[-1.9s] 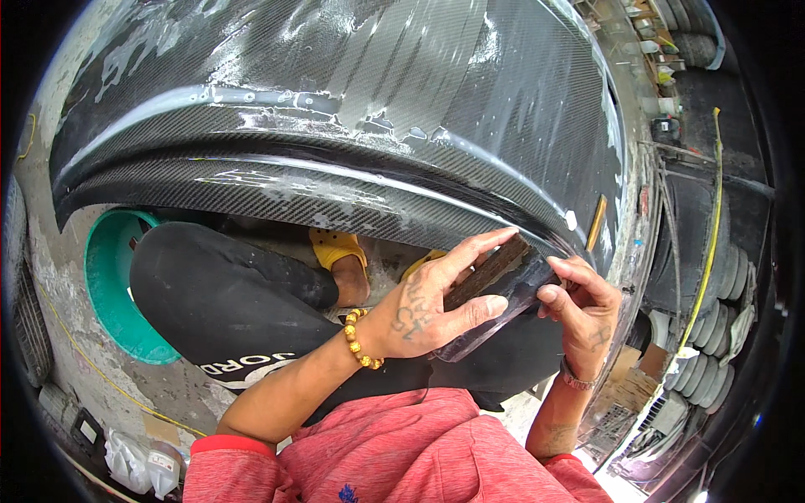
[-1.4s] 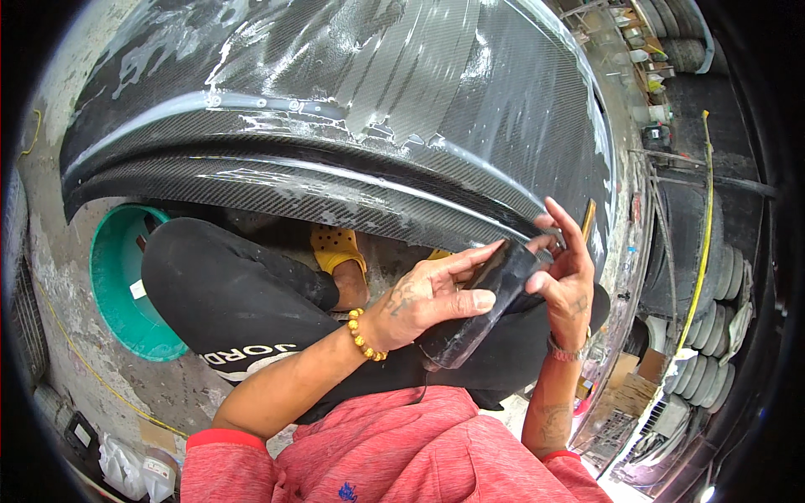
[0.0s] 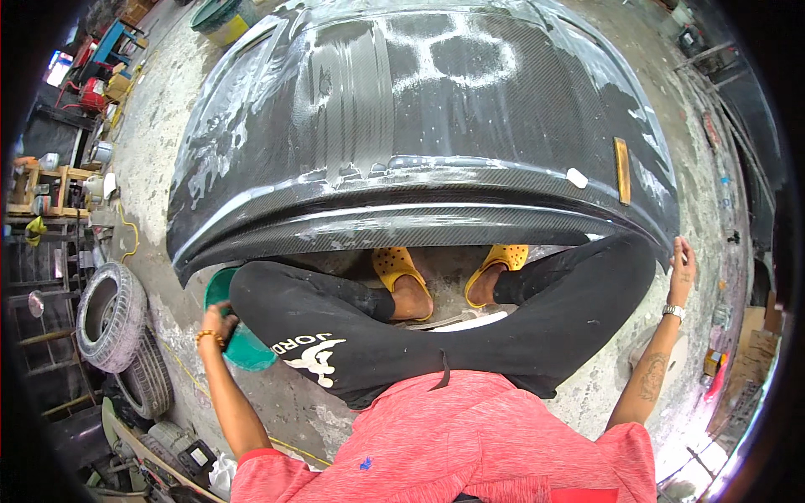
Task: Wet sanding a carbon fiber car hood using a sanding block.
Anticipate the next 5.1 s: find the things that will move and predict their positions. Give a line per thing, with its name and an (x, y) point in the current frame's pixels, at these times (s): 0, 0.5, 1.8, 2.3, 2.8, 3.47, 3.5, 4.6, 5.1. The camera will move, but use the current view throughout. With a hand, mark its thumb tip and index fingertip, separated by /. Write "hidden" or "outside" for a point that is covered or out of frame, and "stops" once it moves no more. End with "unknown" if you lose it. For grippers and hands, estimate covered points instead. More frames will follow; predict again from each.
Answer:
dark brown sanding block: (228, 326) (392, 133) (415, 85) (422, 47) (441, 23) (438, 131) (438, 138) (455, 139) (462, 103)
black sandpaper sheet: (230, 327) (396, 135) (419, 87) (426, 50) (444, 26) (445, 130) (442, 139) (460, 142) (473, 105)
left hand: (226, 315)/(225, 296) (370, 156)/(392, 120) (402, 100)/(422, 68) (408, 61)/(426, 32) (431, 36)/(443, 20) (431, 112)/(457, 93) (427, 133)/(459, 112) (439, 132)/(467, 111) (454, 110)/(475, 89)
right hand: (676, 239)/(679, 234) (641, 196)/(652, 191) (638, 206)/(648, 195) (637, 206)/(650, 192) (635, 207)/(649, 193) (638, 206)/(649, 194) stops

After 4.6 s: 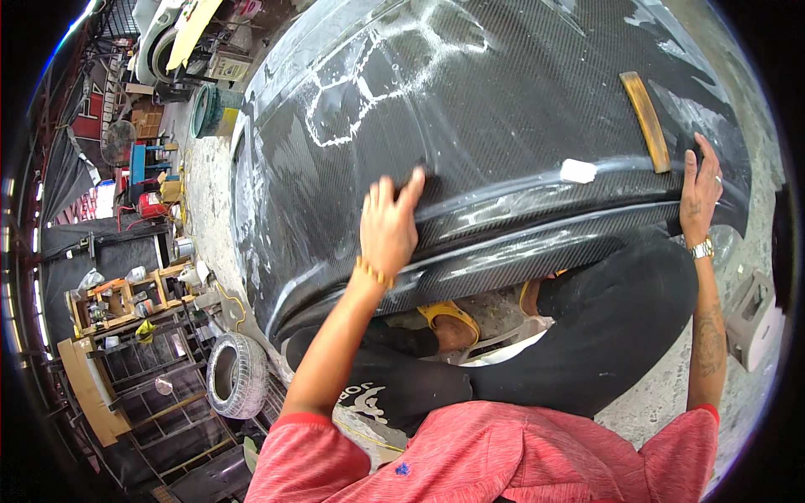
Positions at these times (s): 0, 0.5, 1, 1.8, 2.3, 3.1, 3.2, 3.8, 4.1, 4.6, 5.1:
dark brown sanding block: (418, 185) (408, 141) (397, 99) (376, 71) (374, 81) (397, 83) (423, 129) (406, 66) (393, 54) (382, 71) (381, 74)
black sandpaper sheet: (425, 185) (420, 136) (404, 102) (382, 72) (379, 82) (401, 84) (428, 130) (410, 67) (398, 55) (386, 72) (385, 75)
left hand: (402, 184)/(414, 150) (404, 152)/(411, 118) (392, 115)/(389, 84) (376, 84)/(366, 57) (373, 94)/(361, 70) (400, 100)/(384, 73) (419, 135)/(407, 101) (404, 84)/(392, 58) (397, 68)/(384, 41) (387, 87)/(374, 63) (383, 86)/(371, 61)

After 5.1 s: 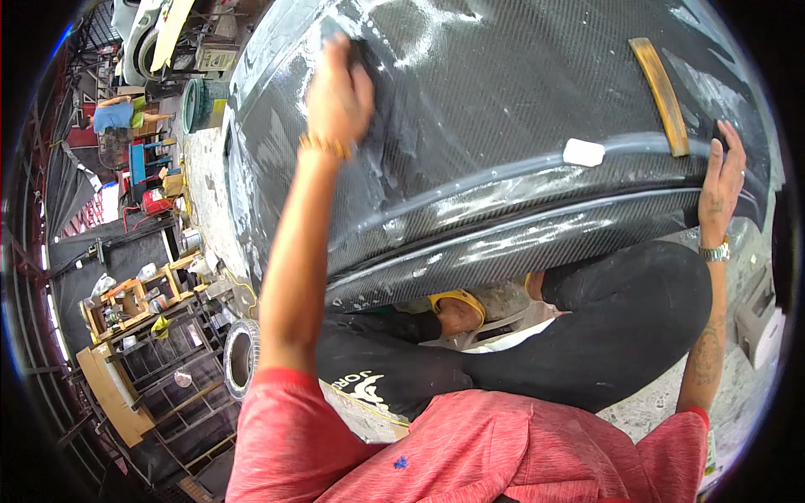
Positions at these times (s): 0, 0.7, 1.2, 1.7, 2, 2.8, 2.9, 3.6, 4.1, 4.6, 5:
dark brown sanding block: (355, 54) (381, 65) (370, 63) (372, 76) (373, 84) (358, 62) (368, 85) (349, 36) (371, 52) (385, 71) outside
black sandpaper sheet: (360, 55) (386, 67) (376, 65) (367, 65) (376, 85) (363, 64) (373, 87) (353, 37) (376, 53) (389, 72) outside
left hand: (359, 68)/(343, 42) (377, 80)/(364, 47) (362, 74)/(354, 44) (354, 78)/(352, 46) (362, 97)/(360, 61) (355, 81)/(348, 46) (360, 98)/(356, 60) (351, 59)/(345, 27) (366, 73)/(364, 37) (376, 85)/(380, 45) (354, 19)/outside

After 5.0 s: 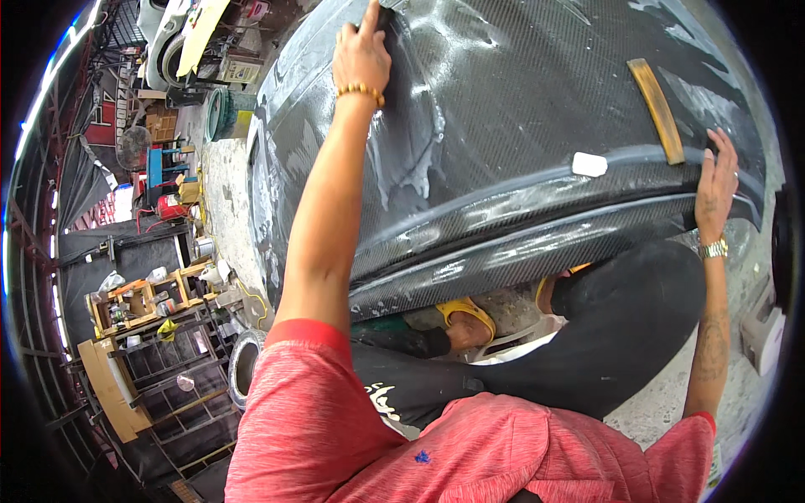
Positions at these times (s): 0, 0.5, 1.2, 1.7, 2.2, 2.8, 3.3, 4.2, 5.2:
dark brown sanding block: (381, 21) (406, 52) (364, 37) hidden hidden hidden hidden hidden hidden
black sandpaper sheet: (386, 23) (411, 53) (369, 38) (377, 83) (389, 146) (372, 91) (380, 127) (399, 118) (398, 87)
left hand: (385, 42)/(384, 10) (395, 68)/(400, 36) (364, 60)/(366, 31) (360, 102)/(365, 69) (363, 150)/(376, 118) (347, 98)/(362, 67) (350, 133)/(377, 102) (374, 135)/(399, 100) (379, 99)/(396, 71)

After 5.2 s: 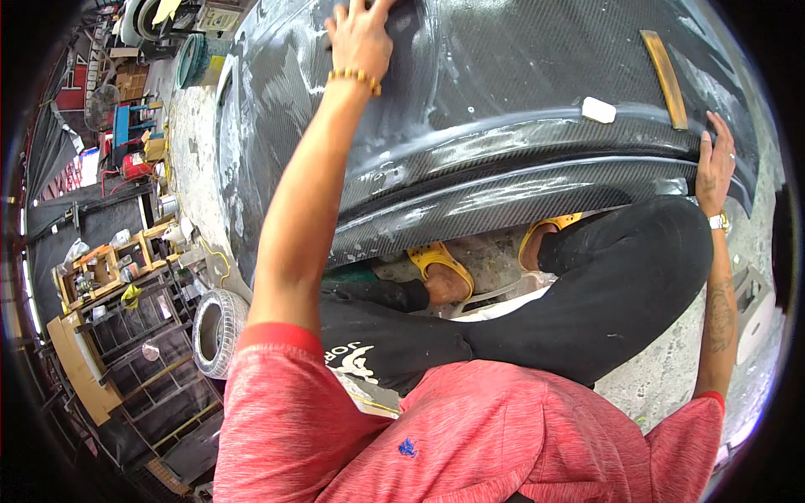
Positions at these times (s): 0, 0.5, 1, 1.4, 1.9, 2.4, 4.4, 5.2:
dark brown sanding block: hidden hidden hidden hidden (292, 143) (394, 188) (403, 235) (401, 227)
black sandpaper sheet: (399, 15) (311, 43) (314, 36) (402, 43) (303, 143) (401, 185) (432, 218) (438, 218)
left hand: (376, 26)/outside (353, 24)/outside (358, 19)/outside (369, 52)/(401, 15) (305, 132)/(268, 105) (408, 205)/(381, 166) (382, 199)/(410, 186) (407, 217)/(415, 183)
right hand: (709, 135)/(712, 112) (711, 135)/(713, 111) (712, 132)/(714, 110) (712, 133)/(714, 111) (731, 106)/(728, 88) (428, 190)/(440, 162) (445, 182)/(452, 169) (442, 194)/(456, 192)

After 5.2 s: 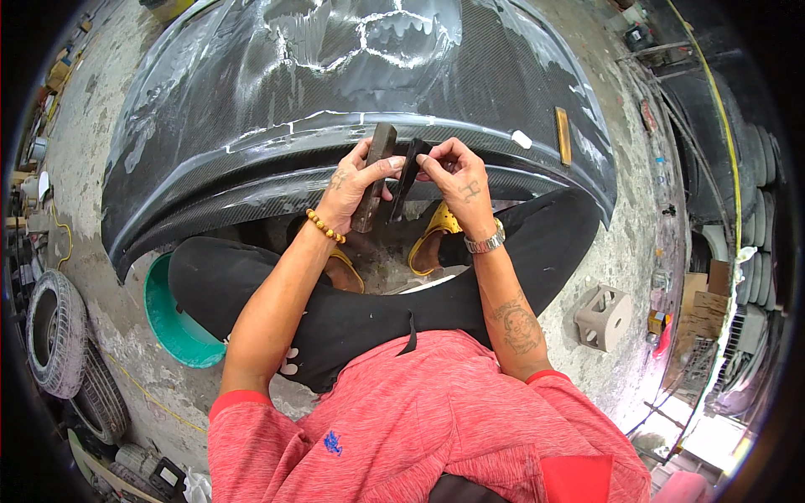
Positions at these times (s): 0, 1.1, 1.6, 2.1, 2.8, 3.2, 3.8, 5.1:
dark brown sanding block: (374, 177) (190, 312) hidden hidden hidden hidden hidden hidden
black sandpaper sheet: (406, 179) (599, 156) (579, 172) (581, 128) (408, 151) (399, 145) (400, 135) (405, 150)
long light wooden block: (563, 136) (563, 136) (563, 134) (571, 72) (347, 145) (350, 146) (349, 145) (376, 151)
left hand: (400, 161)/(394, 146) (205, 308)/(185, 309) (159, 277)/(145, 275) (224, 118)/(227, 102) (347, 107)/(354, 105) (379, 117)/(374, 98) (375, 124)/(367, 101) (378, 121)/(390, 108)
right hand: (422, 157)/(429, 160) (608, 128)/(603, 126) (561, 139)/(571, 146) (558, 84)/(560, 86) (419, 79)/(415, 105) (410, 119)/(411, 115) (426, 134)/(435, 109) (412, 103)/(418, 114)

